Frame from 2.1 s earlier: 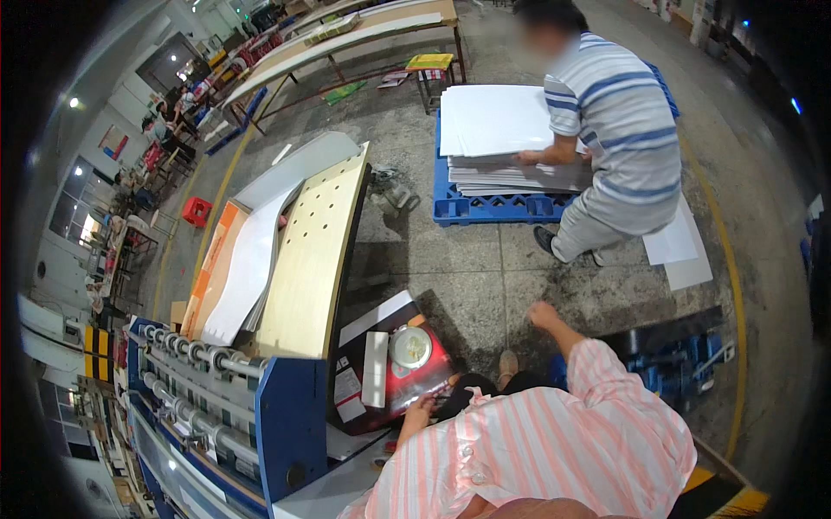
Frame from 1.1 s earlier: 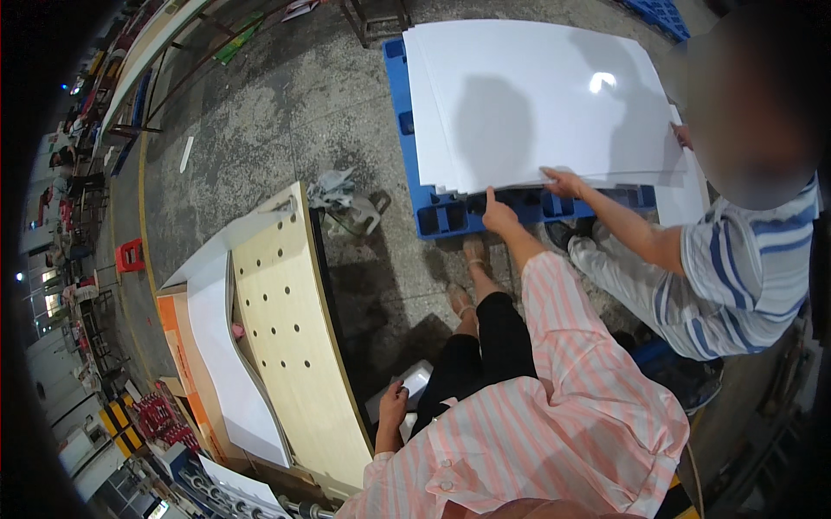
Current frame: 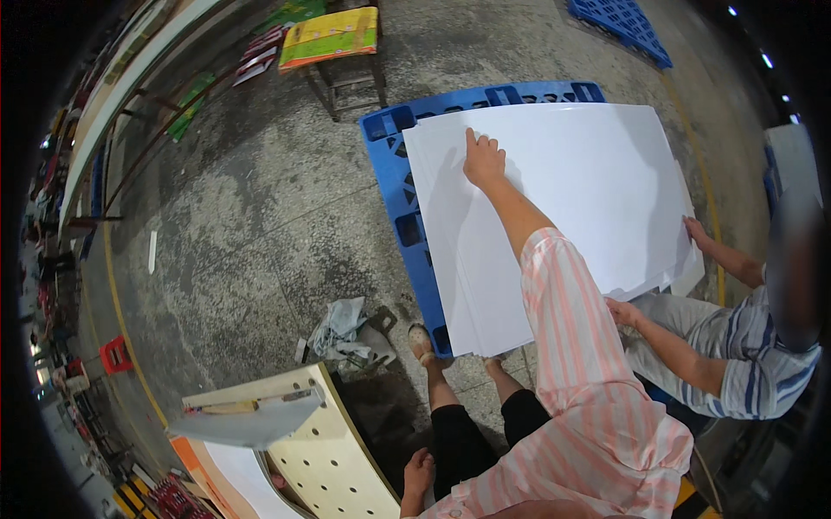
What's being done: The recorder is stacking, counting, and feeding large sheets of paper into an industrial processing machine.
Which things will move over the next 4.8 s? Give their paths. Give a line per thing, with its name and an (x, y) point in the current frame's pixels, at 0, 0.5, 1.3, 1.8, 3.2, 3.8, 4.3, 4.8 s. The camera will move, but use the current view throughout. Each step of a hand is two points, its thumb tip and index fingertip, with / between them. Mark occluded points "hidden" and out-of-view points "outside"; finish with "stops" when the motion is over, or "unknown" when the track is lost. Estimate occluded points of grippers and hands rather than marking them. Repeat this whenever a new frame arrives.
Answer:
large glossy white sheet: (558, 208) (558, 208) (571, 199) (545, 209) (468, 285) (472, 286) (435, 272) (473, 275)
left hand: (429, 457)/(426, 451) (406, 443)/(403, 436) (399, 413)/(397, 403) (400, 344)/(399, 333) (279, 368)/(278, 363) (289, 360)/(288, 354) (328, 331)/(330, 319) (377, 321)/(387, 305)
right hand: (472, 158)/(469, 135) (474, 160)/(475, 136) (474, 239)/(492, 213) (453, 325)/(472, 304) (597, 261)/(604, 250) (603, 270)/(614, 259) (537, 306)/(537, 298) (400, 355)/(394, 339)

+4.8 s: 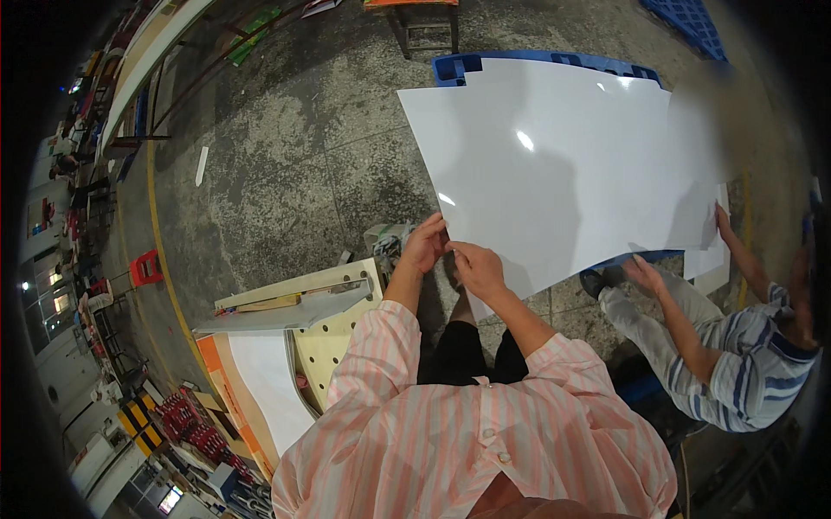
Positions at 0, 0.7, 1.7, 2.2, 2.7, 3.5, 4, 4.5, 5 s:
large glossy white sheet: (539, 184) (586, 179) (617, 233) (617, 233) (617, 233) hidden hidden hidden hidden
left hand: (442, 220)/(452, 210) (454, 208)/(455, 198) (485, 385)/(479, 375) (490, 460)/(483, 452) (514, 494)/(506, 489) (574, 504)/(573, 493) (571, 509)/(572, 502) outside outside
right hand: (460, 251)/(456, 237) (490, 328)/(488, 318) (538, 340)/(536, 339) (505, 387)/(503, 388) (484, 442)/(487, 439) (530, 489)/(532, 486) (541, 512)/(543, 509) outside outside

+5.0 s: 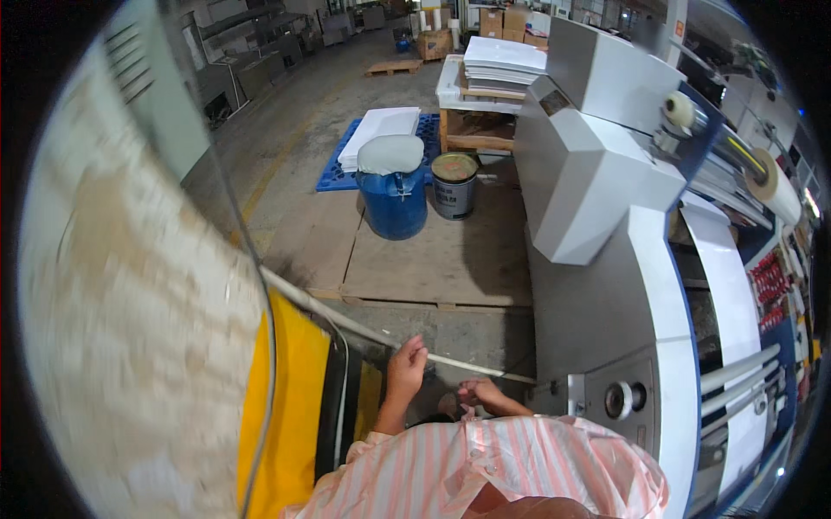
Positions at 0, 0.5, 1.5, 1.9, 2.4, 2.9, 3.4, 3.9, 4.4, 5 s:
bunch of large white paper sheets: (506, 53) (506, 53) (490, 43) (487, 42) (489, 42) (488, 36) (487, 37) (484, 37) (489, 34) (484, 41)
left hand: (425, 353)/(420, 342) (401, 252)/(396, 250) (384, 142)/(381, 145) (385, 143)/(382, 146) (408, 120)/(405, 121) (468, 58)/(471, 63) (470, 63)/(473, 67) (469, 68)/(470, 68) (466, 72)/(471, 67) (466, 61)/(468, 59)
right hand: (465, 387)/(460, 388) (423, 261)/(423, 267) (470, 67)/(477, 68) (476, 64)/(479, 66) (474, 66)/(479, 69) (474, 61)/(477, 64) (474, 60)/(477, 62) (475, 57)/(477, 56) (484, 47)/(486, 43) (474, 60)/(480, 62)

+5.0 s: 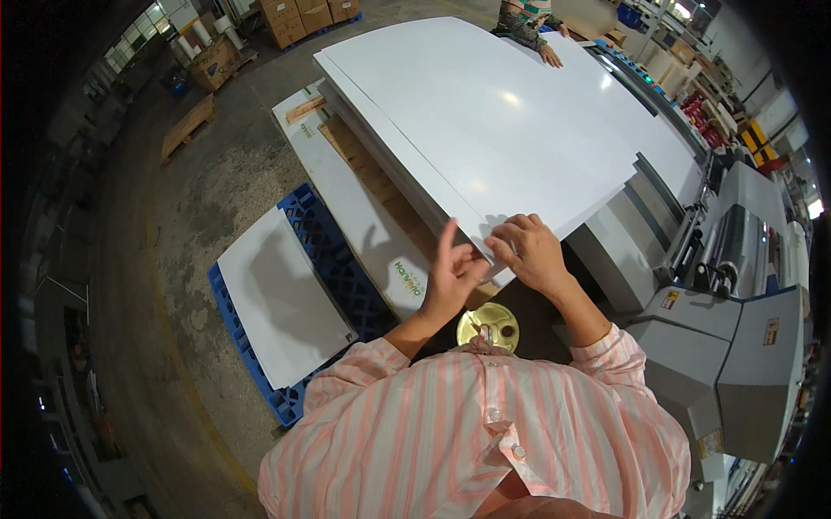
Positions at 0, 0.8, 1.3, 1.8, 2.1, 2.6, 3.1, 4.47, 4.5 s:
bunch of large white paper sheets: (480, 136) (480, 108) (472, 110) (478, 133) (475, 133) (474, 121) (474, 118) (481, 129) (481, 129)
left hand: (481, 262)/(456, 224) (473, 246)/(477, 250) (472, 245)/(475, 229) (466, 239)/(447, 219) (468, 240)/(457, 223) (469, 234)/(465, 228) (477, 251)/(479, 255) (472, 245)/(465, 222) (473, 246)/(466, 221)
right hand: (496, 244)/(504, 231) (511, 218)/(519, 224) (509, 229)/(512, 220) (506, 245)/(508, 236) (492, 252)/(501, 243) (505, 231)/(511, 232) (502, 245)/(512, 247) (494, 252)/(504, 246) (495, 251)/(504, 246)

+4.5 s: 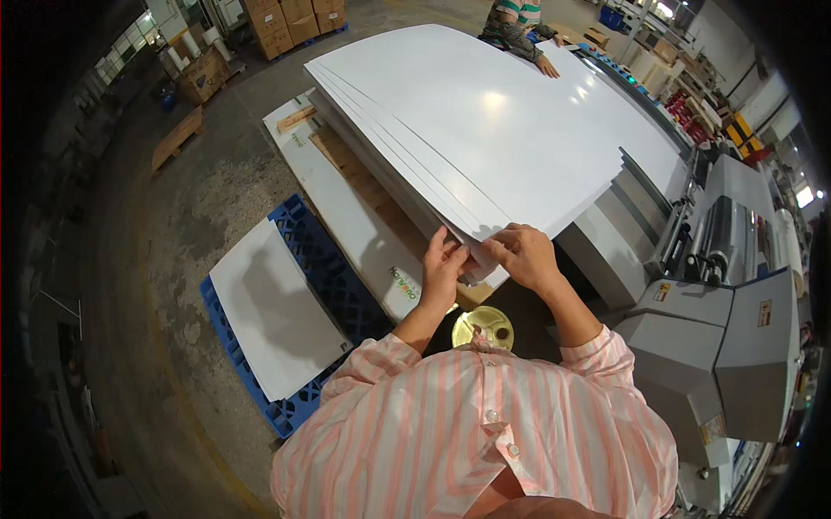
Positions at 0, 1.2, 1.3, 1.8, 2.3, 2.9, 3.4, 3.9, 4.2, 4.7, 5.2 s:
bunch of large white paper sheets: (470, 132) (475, 125) (478, 125) (489, 119) (474, 132) (462, 127) (467, 119) (471, 128) (468, 127) (478, 104) (469, 132)
left hand: (465, 246)/(458, 223) (469, 259)/(468, 260) (465, 258)/(467, 255) (461, 249)/(464, 232) (461, 250)/(433, 223) (466, 247)/(456, 235) (464, 250)/(472, 250) (463, 247)/(472, 253) (464, 248)/(471, 253) (464, 248)/(467, 246) (467, 247)/(470, 244)
right hand: (487, 249)/(496, 245) (492, 244)/(486, 224) (488, 252)/(484, 231) (498, 223)/(494, 206) (485, 255)/(490, 240) (497, 255)/(493, 233) (502, 234)/(495, 219) (487, 252)/(492, 240) (489, 246)/(497, 243) (523, 207)/(524, 194) (502, 249)/(499, 238)

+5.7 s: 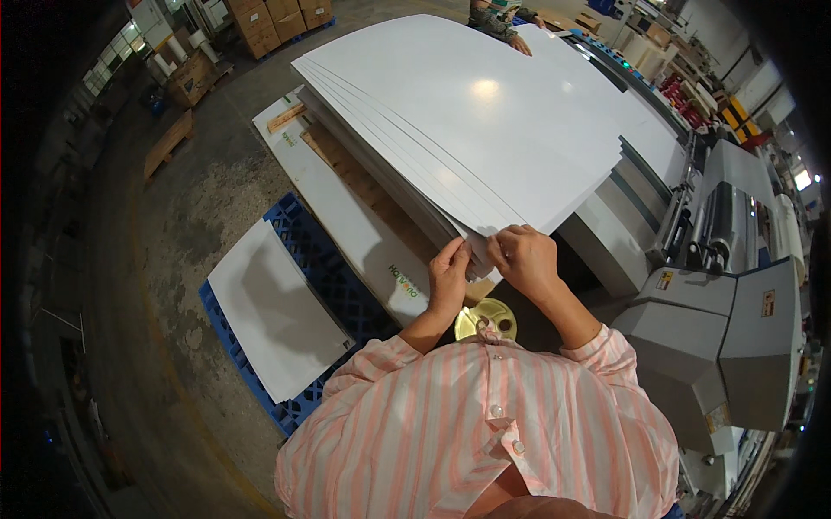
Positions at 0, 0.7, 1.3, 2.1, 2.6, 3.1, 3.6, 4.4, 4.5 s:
bunch of large white paper sheets: (465, 123) (468, 105) (471, 106) (464, 127) (466, 127) (466, 122) (466, 128) (508, 120) (517, 122)
left hand: (466, 245)/(471, 243) (478, 259)/(477, 262) (482, 259)/(483, 245) (463, 243)/(465, 234) (466, 243)/(461, 226) (476, 258)/(479, 263) (476, 257)/(479, 259) (456, 240)/(465, 247) (457, 241)/(465, 248)
right hand: (491, 249)/(499, 240) (515, 218)/(508, 204) (534, 192)/(510, 200) (488, 255)/(493, 243) (500, 248)/(498, 232) (502, 245)/(494, 227) (492, 246)/(487, 227) (472, 258)/(474, 236) (477, 268)/(481, 247)

